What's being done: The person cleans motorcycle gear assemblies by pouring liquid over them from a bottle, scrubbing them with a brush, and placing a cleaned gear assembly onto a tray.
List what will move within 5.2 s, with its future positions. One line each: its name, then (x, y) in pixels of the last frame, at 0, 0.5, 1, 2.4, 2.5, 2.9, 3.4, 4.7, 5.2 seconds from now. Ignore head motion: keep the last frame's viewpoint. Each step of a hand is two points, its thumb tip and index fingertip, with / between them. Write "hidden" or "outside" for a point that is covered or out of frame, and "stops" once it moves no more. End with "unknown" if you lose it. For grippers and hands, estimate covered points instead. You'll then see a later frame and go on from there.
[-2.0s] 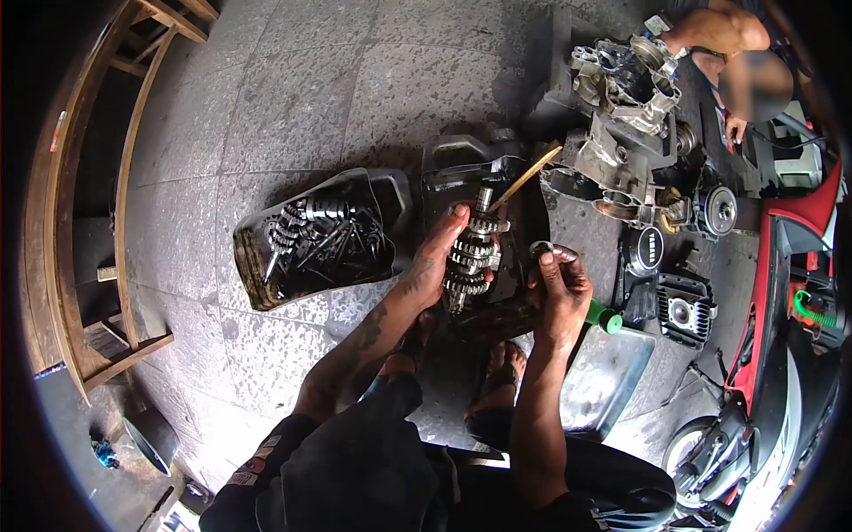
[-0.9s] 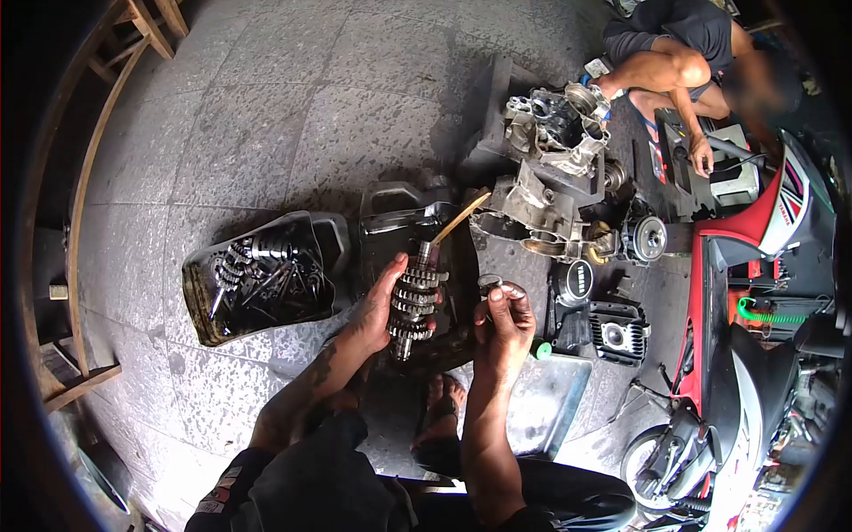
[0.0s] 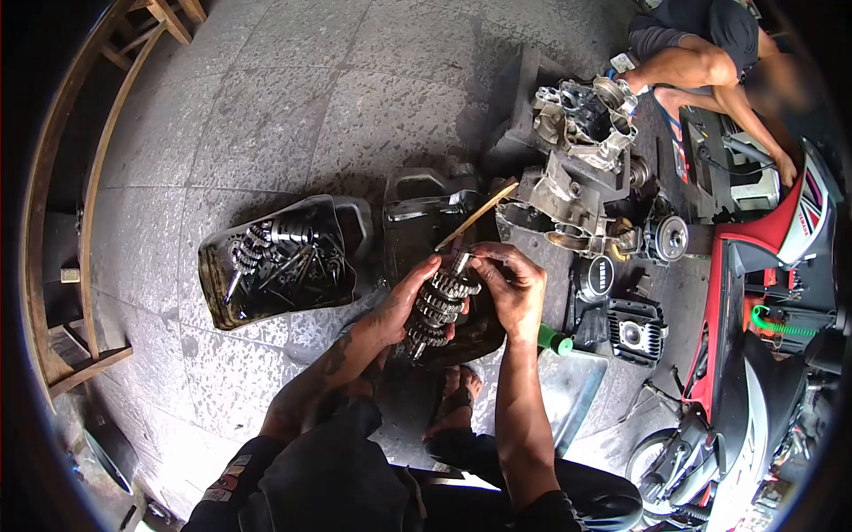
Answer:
steel gear shaft assembly: (441, 303) (436, 303) (431, 306) (421, 260) (422, 257) (425, 241) (425, 243) (356, 253) (282, 258)
green plastic bottle: (550, 339) (550, 339) (550, 339) (550, 339) (550, 339) (550, 339) (550, 339) (550, 339) (522, 359)
paintbrush with maroon and yellow handle: hidden hidden hidden (483, 291) (513, 303) (513, 313) (496, 309) (478, 260) (478, 260)
left hand: (428, 252)/(466, 273) (415, 252)/(469, 269) (415, 256)/(459, 270) (398, 216)/(437, 234) (397, 212)/(435, 227) (395, 205)/(431, 214) (399, 208)/(431, 220) (315, 212)/(372, 217) (240, 222)/(291, 224)
right hand: (475, 261)/(479, 250) (489, 274)/(490, 257) (470, 282)/(460, 269) (467, 293)/(488, 285) (502, 301)/(503, 298) (513, 310)/(511, 307) (495, 309)/(496, 304) (539, 368)/(555, 345) (515, 336)/(529, 308)

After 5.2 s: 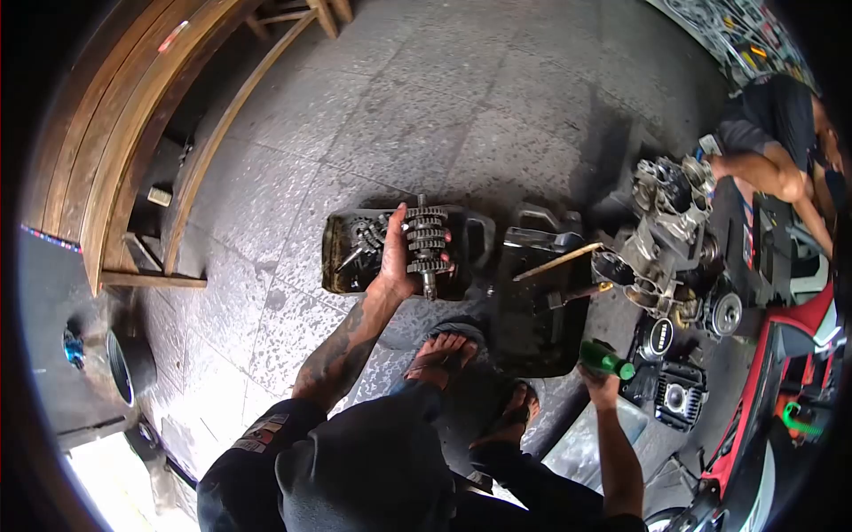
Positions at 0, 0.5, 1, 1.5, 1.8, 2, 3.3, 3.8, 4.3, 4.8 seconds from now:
steel gear shaft assembly: (426, 242) (408, 233) (397, 251) (395, 259) (391, 263) (392, 263) (391, 257) (396, 252) (393, 251) (385, 236)
green plastic bottle: (603, 359) (552, 298) (457, 263) (470, 256) (478, 254) (473, 255) (469, 257) (459, 256) (438, 259) (447, 270)
left hand: (398, 201)/(442, 217) (395, 185)/(427, 208) (410, 214)/(424, 239) (409, 226)/(427, 248) (408, 232)/(423, 254) (407, 231)/(424, 255) (409, 219)/(422, 249) (413, 215)/(422, 243) (411, 214)/(422, 242) (369, 196)/(402, 215)
right hand: (580, 371)/(598, 349) (592, 343)/(605, 290) (536, 301)/(537, 247) (552, 293)/(550, 234) (556, 290)/(555, 234) (554, 290)/(550, 234) (539, 295)/(536, 244) (529, 286)/(524, 239) (507, 293)/(499, 244) (502, 307)/(506, 260)

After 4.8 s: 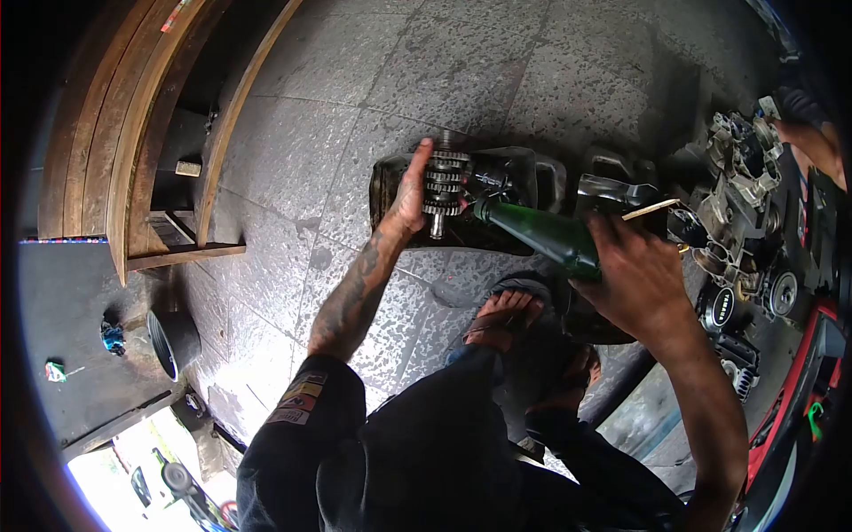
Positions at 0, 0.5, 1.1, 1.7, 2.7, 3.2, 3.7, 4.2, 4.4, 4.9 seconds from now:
steel gear shaft assembly: (443, 184) (420, 183) (411, 182) (420, 185) (425, 187) (426, 188) stops
green plastic bottle: (547, 235) (543, 219) (556, 231) (547, 215) (538, 199) (532, 193) (525, 187) (529, 186) (528, 194) (540, 193)
left hand: (422, 138)/(462, 159) (368, 173)/(408, 152) (362, 174)/(400, 153) (373, 174)/(411, 154) (376, 174)/(417, 156) (381, 173)/(420, 158) (381, 184)/(418, 168) (383, 184)/(428, 168) (382, 183)/(418, 161) (383, 178)/(429, 156)
right hand: (587, 271)/(594, 216) (582, 257)/(584, 197) (589, 262)/(592, 206) (591, 246)/(592, 187) (584, 240)/(581, 173) (582, 224)/(577, 164) (571, 217)/(567, 156) (579, 228)/(573, 159) (582, 233)/(576, 164) (590, 230)/(581, 161)

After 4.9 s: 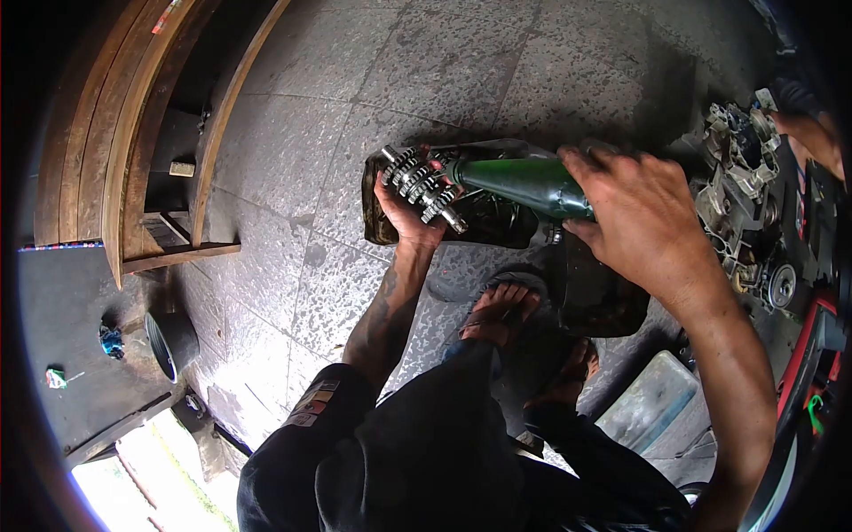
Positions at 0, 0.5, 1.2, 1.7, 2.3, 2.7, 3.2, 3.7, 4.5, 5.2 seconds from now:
green plastic bottle: (532, 185) (532, 193) (525, 186) (521, 172) (512, 142) (503, 139) (483, 132) (485, 110) (483, 143) (540, 178)
left hand: (374, 173)/(421, 149) (375, 171)/(419, 147) (384, 170)/(432, 147) (384, 174)/(430, 150) (385, 162)/(439, 158) (384, 165)/(422, 151) (386, 170)/(414, 149) (378, 179)/(416, 153) (370, 177)/(417, 154) (364, 181)/(410, 158)
right hand: (584, 222)/(574, 151) (581, 220)/(575, 157) (579, 229)/(567, 160) (576, 210)/(566, 144) (578, 168)/(556, 105) (570, 146)/(533, 92) (572, 136)/(524, 81) (568, 102)/(518, 54) (569, 138)/(523, 85) (610, 213)/(589, 139)

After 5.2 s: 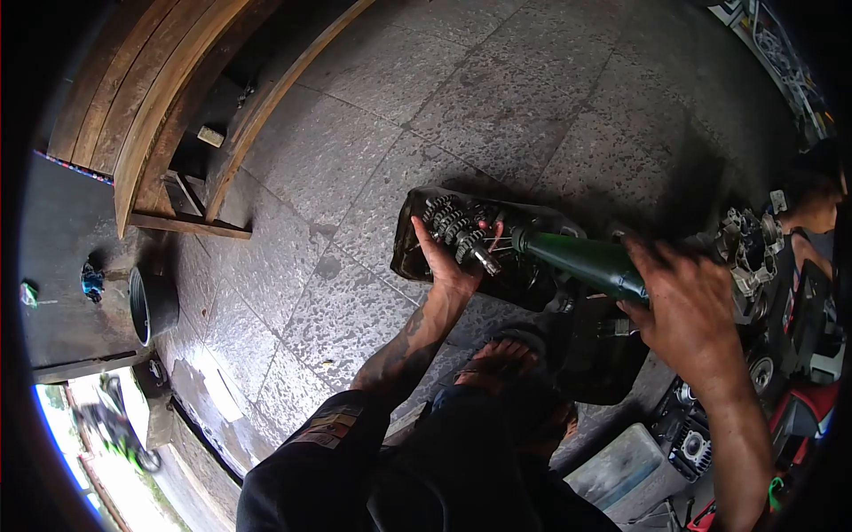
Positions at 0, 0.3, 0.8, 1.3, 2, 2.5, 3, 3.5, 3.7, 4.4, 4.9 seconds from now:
steel gear shaft assembly: (458, 231) (459, 232) (460, 232) (457, 235) (479, 245) (474, 237) (475, 233) (466, 232) (467, 234) (460, 232) (435, 217)
green plastic bottle: (590, 263) (601, 272) (590, 273) (587, 281) (589, 276) (586, 290) (582, 300) (577, 336) (571, 328) (584, 330) (553, 307)
left hand: (411, 215)/(459, 205) (413, 216)/(459, 206) (414, 212)/(466, 203) (409, 217)/(454, 204) (437, 221)/(478, 212) (447, 219)/(480, 211) (452, 217)/(488, 210) (438, 218)/(471, 206) (437, 219)/(466, 202) (424, 216)/(458, 199) (395, 208)/(432, 191)
right hand: (639, 304)/(639, 241) (637, 318)/(644, 257) (630, 319)/(638, 258) (622, 319)/(632, 265) (625, 315)/(633, 260) (625, 315)/(623, 293) (596, 346)/(620, 293) (585, 380)/(613, 339) (581, 373)/(610, 332) (594, 369)/(619, 332) (566, 347)/(587, 308)

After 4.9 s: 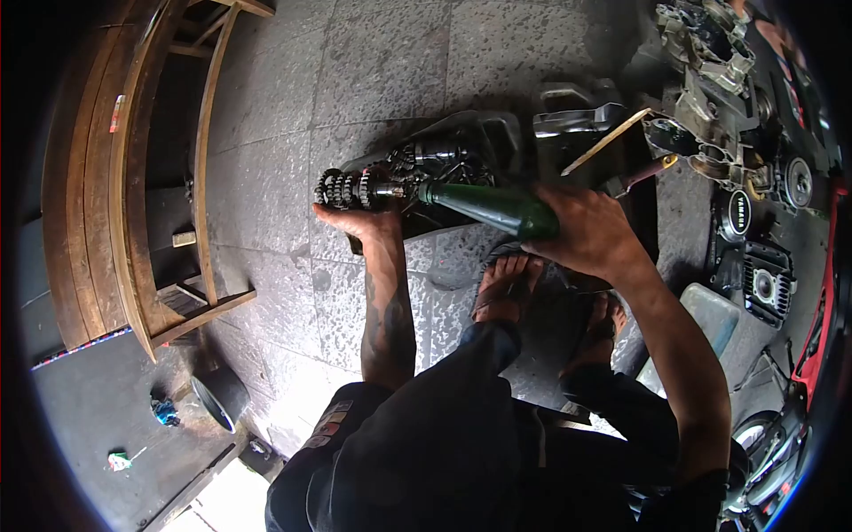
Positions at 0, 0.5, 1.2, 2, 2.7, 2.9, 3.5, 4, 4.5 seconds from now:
steel gear shaft assembly: (354, 190) (354, 188) (356, 187) (357, 187) (358, 186) (360, 186) (362, 187) (388, 177) (371, 172)
left hand: (315, 206)/(336, 172) (312, 204)/(333, 169) (313, 203)/(335, 166) (318, 206)/(337, 167) (314, 201)/(340, 168) (319, 204)/(342, 166) (315, 200)/(338, 168) (344, 160)/(382, 149) (333, 167)/(368, 145)
right hand: (535, 245)/(536, 190) (521, 229)/(524, 182) (523, 228)/(529, 184) (522, 226)/(530, 185) (522, 228)/(530, 186) (521, 231)/(528, 185) (528, 232)/(535, 192) (547, 231)/(545, 177) (552, 234)/(548, 175)

